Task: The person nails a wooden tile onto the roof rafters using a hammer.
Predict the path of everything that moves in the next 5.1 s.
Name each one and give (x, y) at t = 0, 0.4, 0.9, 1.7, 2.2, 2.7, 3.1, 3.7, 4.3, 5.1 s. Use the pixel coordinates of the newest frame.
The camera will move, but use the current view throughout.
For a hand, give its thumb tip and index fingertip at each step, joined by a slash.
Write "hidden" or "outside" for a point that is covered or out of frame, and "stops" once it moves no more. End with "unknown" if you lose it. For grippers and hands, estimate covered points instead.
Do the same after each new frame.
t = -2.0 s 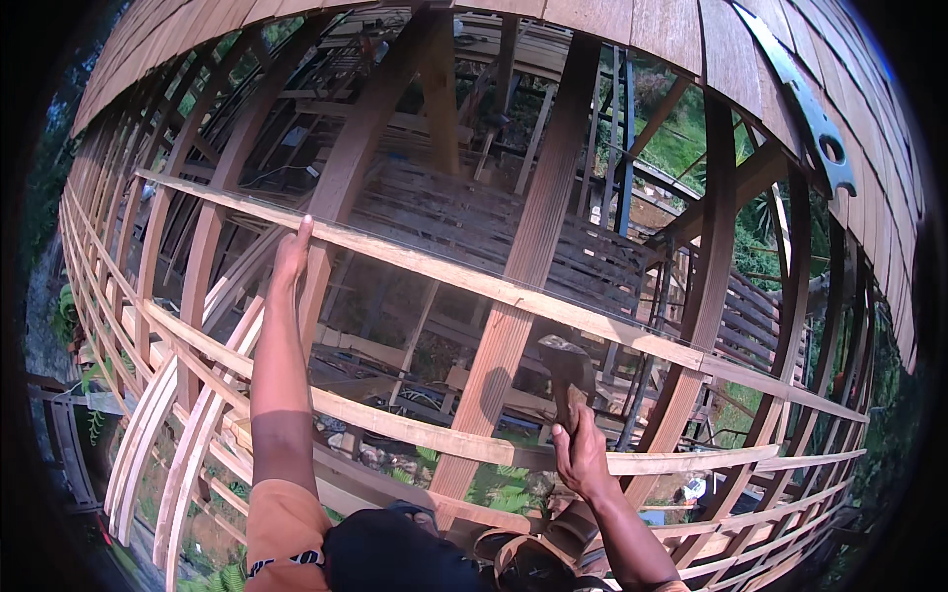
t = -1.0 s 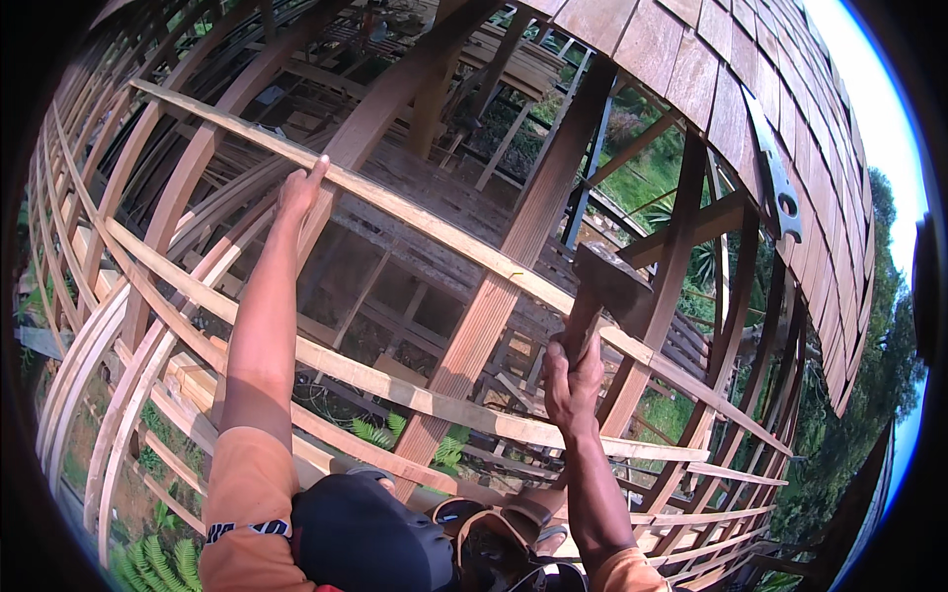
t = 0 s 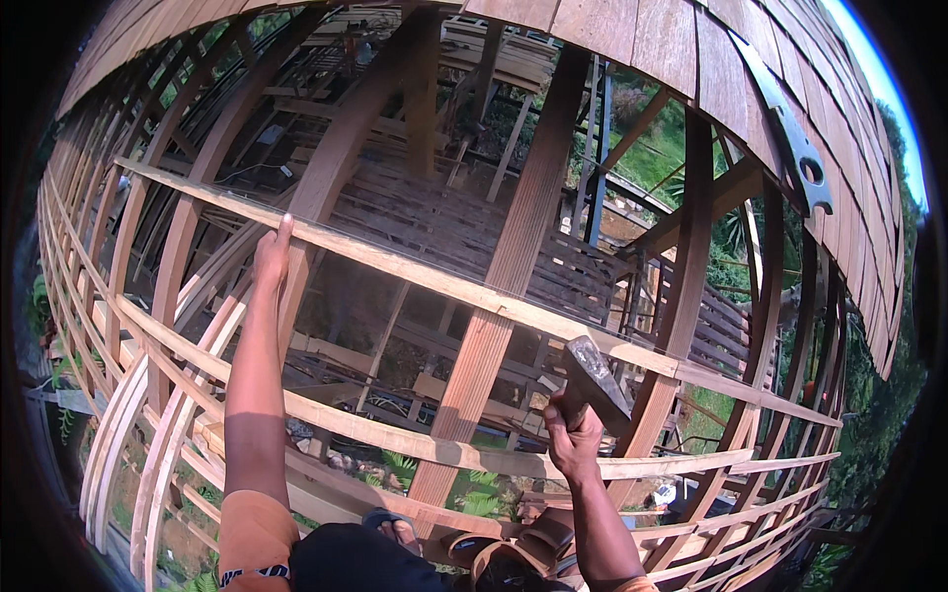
hatchet-style hammer with wooden handle: (588, 388) (536, 449) (516, 441) (531, 408) (526, 361) (578, 358) (672, 488) (547, 330) (639, 323) (526, 342)
long pale wooden batten: (422, 277) (401, 294) (396, 294) (410, 293) (421, 285) (435, 264) (424, 263) (443, 256) (434, 259) (451, 247)
left hand: (288, 216)/(285, 240) (276, 221)/(281, 235) (273, 223)/(278, 237) (276, 224)/(284, 242) (283, 220)/(280, 255) (296, 213)/(290, 246) (296, 213)/(290, 240) (305, 203)/(298, 229) (300, 213)/(289, 230) (308, 208)/(294, 224)
right hand: (544, 412)/(552, 403) (524, 452)/(533, 434) (518, 450)/(524, 427) (514, 433)/(526, 416) (513, 392)/(526, 379) (542, 393)/(552, 387) (576, 424)/(578, 404) (531, 366)/(544, 377) (583, 371)/(581, 367) (526, 383)/(538, 391)

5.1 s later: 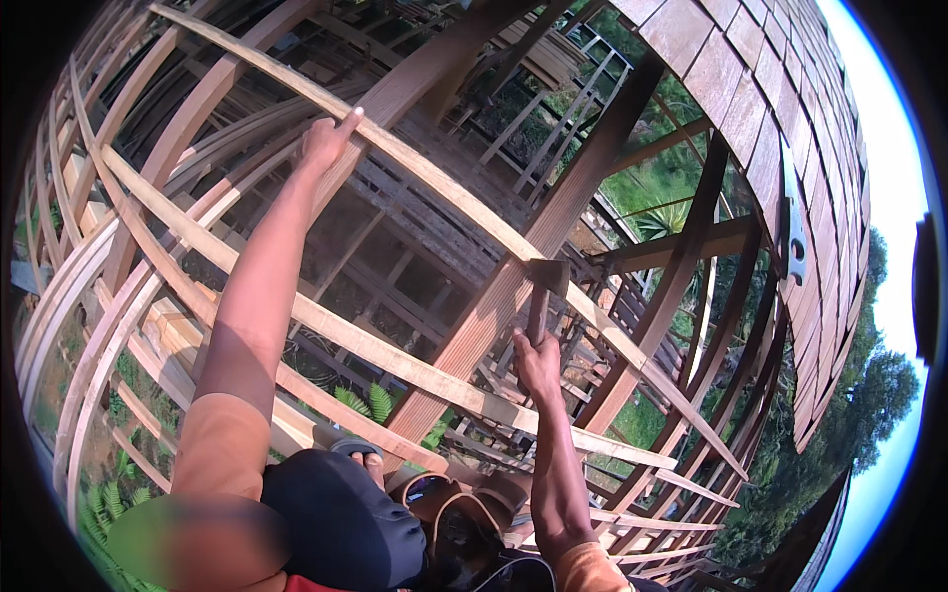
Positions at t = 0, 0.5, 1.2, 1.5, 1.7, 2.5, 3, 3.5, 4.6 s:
hatchet-style hammer with wooden handle: (541, 296) (541, 294) (531, 338) (518, 328) (515, 322) (518, 322) (531, 327) (544, 345) (371, 104)
long pale wooden batten: (459, 198) (450, 196) (400, 173) stops
small metal nail: hidden hidden hidden hidden hidden hidden hidden (325, 113) (350, 124)
left hand: (353, 113)/(321, 125) (356, 115)/(327, 129) (454, 535)/(444, 520) (479, 554)/(467, 541) (495, 558)/(483, 548) (474, 568)/(466, 559) (457, 553)/(450, 545) (333, 110)/(335, 111) (359, 119)/(353, 119)
right hand: (533, 331)/(538, 342) (547, 338)/(548, 350) (494, 363)/(497, 373) (491, 357)/(491, 369) (487, 352)/(483, 362) (491, 349)/(489, 360) (503, 352)/(502, 365) (509, 370)/(507, 378) (382, 159)/(398, 141)

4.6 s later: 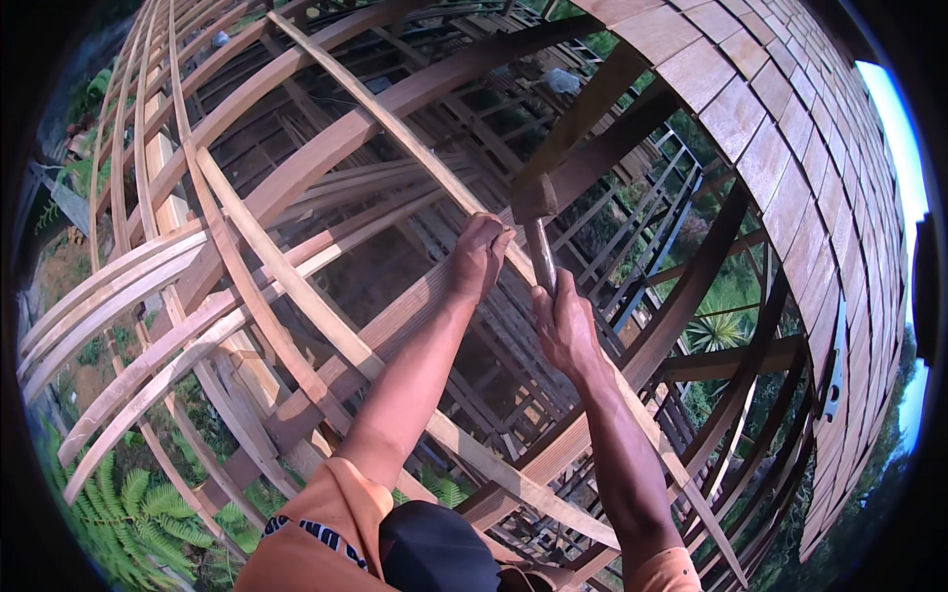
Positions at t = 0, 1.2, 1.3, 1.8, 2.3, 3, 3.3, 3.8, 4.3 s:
hatchet-style hammer with wooden handle: (538, 229) (555, 393) (551, 397) (550, 411) (551, 404) (574, 226) (574, 223) (619, 227) (685, 233)
long pale wooden batten: (521, 263) (481, 295) (469, 297) (460, 311) (458, 303) (528, 270) (531, 269) (532, 276) (539, 277)
left hand: (511, 231)/(506, 229) (448, 190)/(425, 215) (443, 188)/(427, 214) (436, 191)/(423, 203) (443, 182)/(417, 201) (483, 190)/(464, 216) stops
right hand: (541, 290)/(554, 272) (540, 433)/(551, 417) (541, 437)/(551, 416) (535, 441)/(549, 410) (537, 438)/(548, 414) (555, 301)/(574, 276) (551, 293)/(565, 276) (575, 289)/(591, 270) (606, 290)/(623, 261)

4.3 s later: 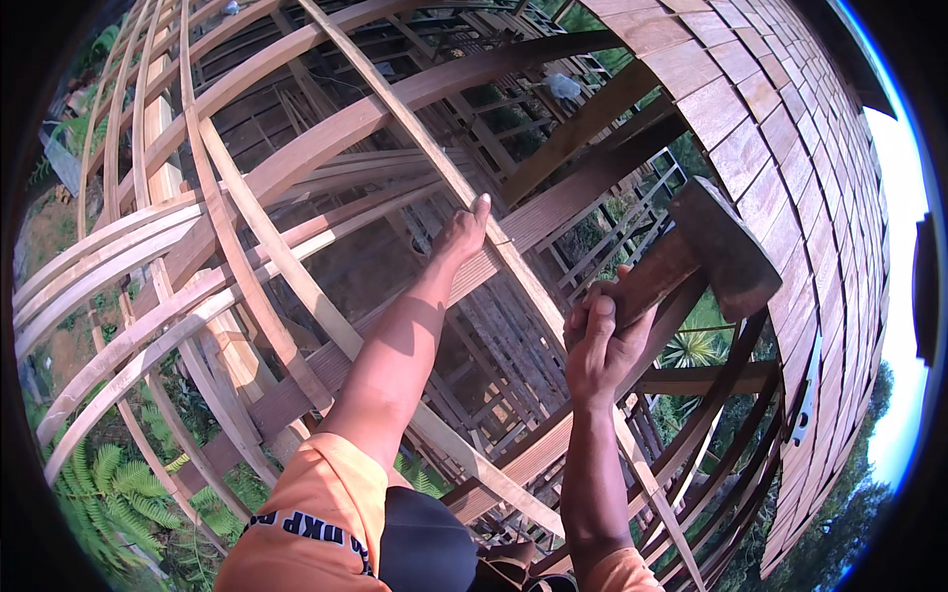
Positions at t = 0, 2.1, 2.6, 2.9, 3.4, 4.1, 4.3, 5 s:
hatchet-style hammer with wooden handle: (684, 263) (835, 300) (838, 315) (557, 272) (522, 274) (681, 230) (789, 420) (515, 268)
long pale wooden batten: (529, 283) (533, 290) (533, 289) (533, 286) (546, 302) (533, 288) (540, 291) (542, 298)
right hand: (606, 308)/(623, 282) (754, 294)/(756, 254) (749, 307)/(751, 267) (550, 311)/(550, 321) (515, 326)/(524, 330) (623, 298)/(628, 289) (724, 355)/(745, 320) (509, 319)/(515, 331)

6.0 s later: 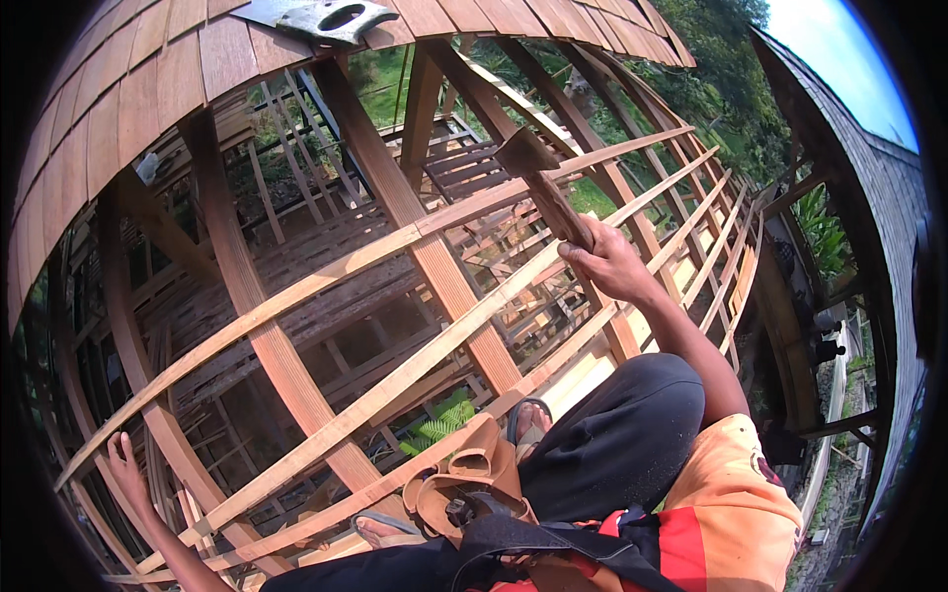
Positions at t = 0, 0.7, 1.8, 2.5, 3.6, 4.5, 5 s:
hatchet-style hammer with wooden handle: (545, 188) (448, 298) (421, 378) (458, 400) (429, 379) (441, 368) (440, 344)
long pale wooden batten: (355, 416) (357, 422) (339, 419) (349, 427) (364, 390) (346, 399) (361, 364)
left hand: (127, 435)/(123, 433) (264, 488)/(293, 524) (188, 486)/(196, 475) (204, 493)/(215, 491) (193, 476)/(202, 473) (219, 461)/(232, 463) (182, 432)/(179, 450)
right hand: (558, 253)/(568, 247) (486, 318)/(482, 294) (466, 350)/(457, 339) (491, 367)/(486, 362) (464, 346)/(459, 338) (470, 330)/(461, 323) (453, 318)/(446, 311)

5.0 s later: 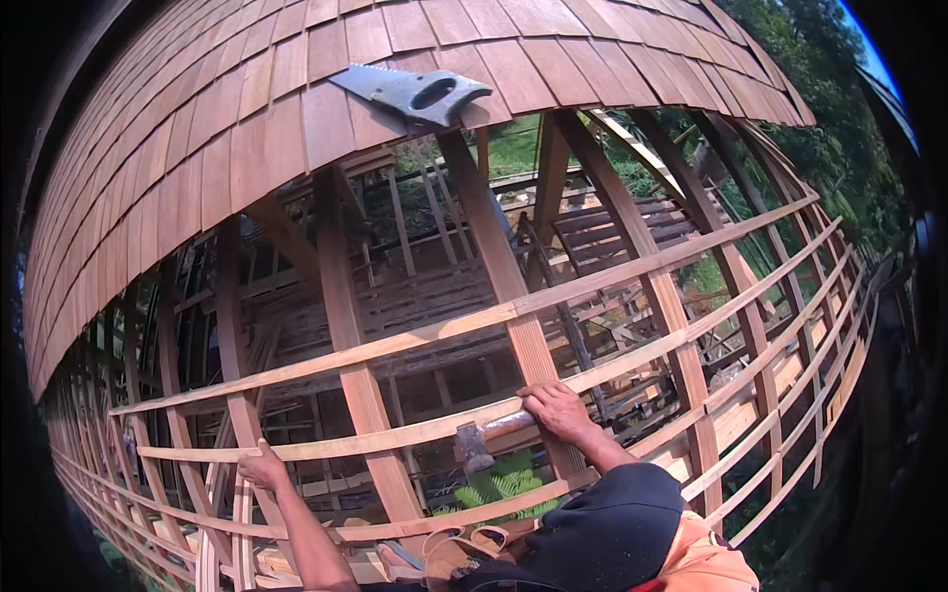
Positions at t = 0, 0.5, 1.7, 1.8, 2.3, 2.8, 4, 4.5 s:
hatchet-style hammer with wooden handle: (493, 434) (447, 435) (481, 395) (484, 397) (614, 368) (680, 418) (671, 377) (671, 372)
long pale wooden batten: (415, 434) (483, 474) (519, 440) (523, 437) (545, 411) stops
small metal nail: hidden hidden hidden (492, 480) (606, 349) (645, 344) (655, 354) (654, 348)
left hand: (232, 440)/(224, 453) (441, 533)/(423, 533) (481, 517)/(465, 521) (497, 474)/(484, 477) (605, 341)/(602, 340) (648, 344)/(644, 343) (657, 355)/(656, 350) (653, 354)/(651, 345)
right hand: (512, 411)/(507, 403) (481, 419)/(488, 414) (510, 412)/(517, 394) (509, 412)/(519, 393) (592, 395)/(587, 393) (662, 442)/(667, 436) (663, 410)/(673, 399) (659, 408)/(665, 406)

